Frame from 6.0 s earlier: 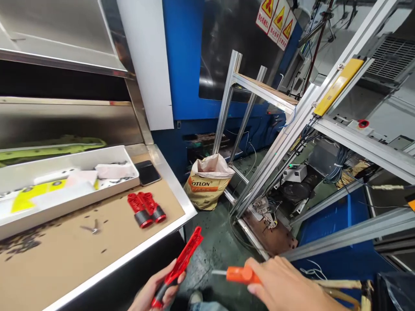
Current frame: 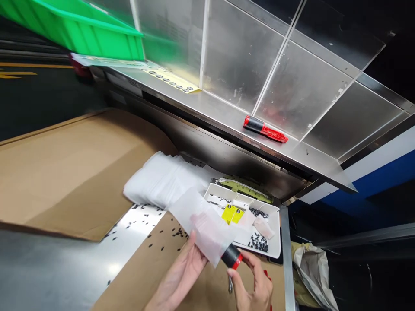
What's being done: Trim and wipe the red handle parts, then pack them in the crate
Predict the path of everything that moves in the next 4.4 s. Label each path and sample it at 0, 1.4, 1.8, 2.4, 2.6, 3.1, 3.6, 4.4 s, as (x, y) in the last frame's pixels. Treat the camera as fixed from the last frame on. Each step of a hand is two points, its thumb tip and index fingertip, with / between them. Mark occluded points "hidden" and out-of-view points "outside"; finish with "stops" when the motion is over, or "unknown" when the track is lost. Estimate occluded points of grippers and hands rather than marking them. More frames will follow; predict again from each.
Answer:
red handle part with black grip: (260, 286) (260, 286) (260, 286) (262, 294) (260, 297) (225, 275) (215, 264) (217, 269)

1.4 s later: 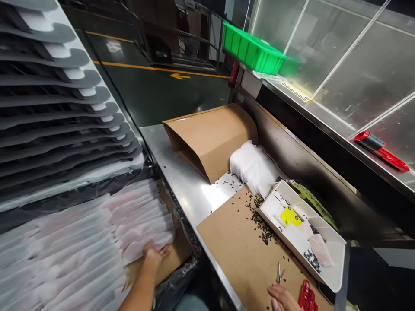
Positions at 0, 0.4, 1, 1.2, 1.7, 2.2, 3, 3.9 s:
red handle part with black grip: (305, 296) (305, 296) (304, 304) (303, 304) (292, 255) (295, 239) (300, 243) (295, 240)

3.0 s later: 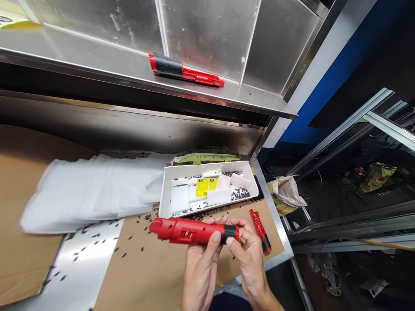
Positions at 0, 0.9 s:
left hand: (219, 229)/(211, 221) (196, 231)/(202, 215)
right hand: (227, 239)/(223, 237) (244, 227)/(237, 231)

